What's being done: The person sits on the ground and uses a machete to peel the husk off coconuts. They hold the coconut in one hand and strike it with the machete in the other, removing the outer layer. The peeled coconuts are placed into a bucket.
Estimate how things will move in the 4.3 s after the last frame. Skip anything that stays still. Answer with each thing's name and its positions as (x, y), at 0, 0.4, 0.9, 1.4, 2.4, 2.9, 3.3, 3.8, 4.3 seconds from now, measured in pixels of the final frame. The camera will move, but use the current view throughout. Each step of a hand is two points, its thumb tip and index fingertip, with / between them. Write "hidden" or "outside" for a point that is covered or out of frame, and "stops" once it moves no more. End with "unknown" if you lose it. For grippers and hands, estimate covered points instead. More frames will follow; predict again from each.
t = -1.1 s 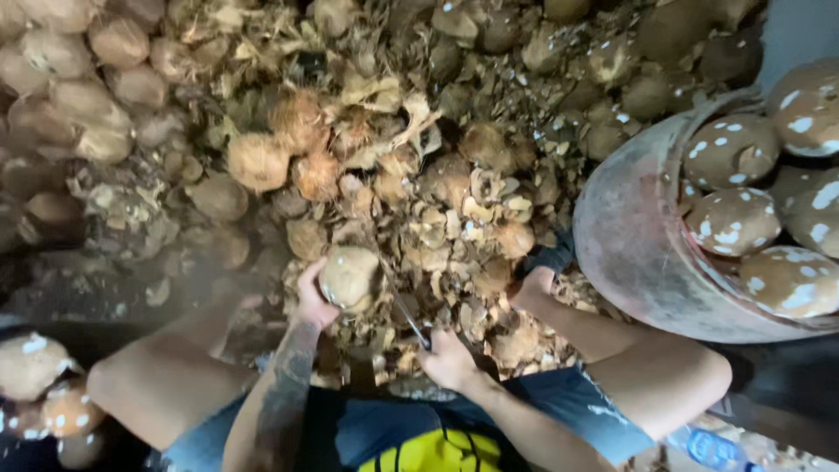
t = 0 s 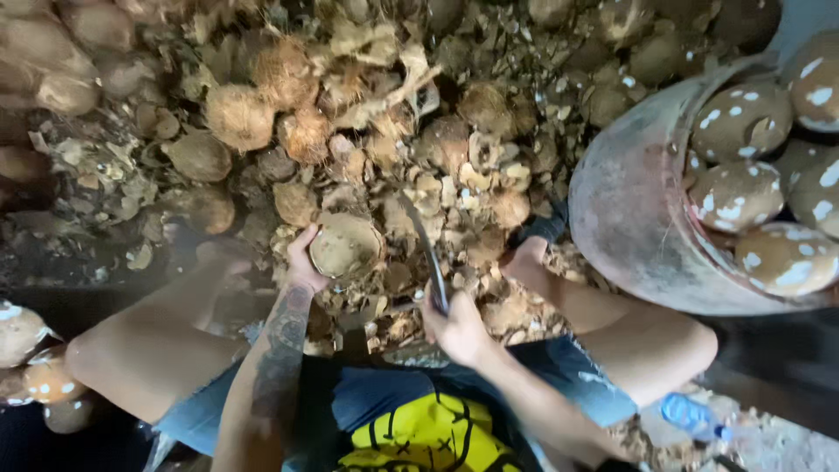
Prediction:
round tan coconut: (345, 246) (334, 233) (345, 241) (345, 227) (339, 244) (346, 248) (342, 245) (336, 256) (338, 261)
machete with curved dark blade: (426, 252) (424, 278) (390, 270) (415, 262) (408, 292) (442, 285) (437, 258) (403, 281) (424, 289)
left hand: (320, 228)/(340, 225) (305, 221)/(320, 223) (330, 222)/(346, 225) (304, 223)/(334, 208) (310, 224)/(338, 226) (318, 227)/(341, 228) (311, 223)/(336, 224) (303, 228)/(325, 227) (304, 230)/(331, 231)
right hand: (425, 321)/(429, 340) (409, 312)/(413, 310) (399, 318)/(398, 301) (392, 337)/(404, 333) (412, 329)/(416, 333) (403, 328)/(403, 306) (441, 316)/(438, 317) (404, 331)/(413, 356) (410, 313)/(426, 340)

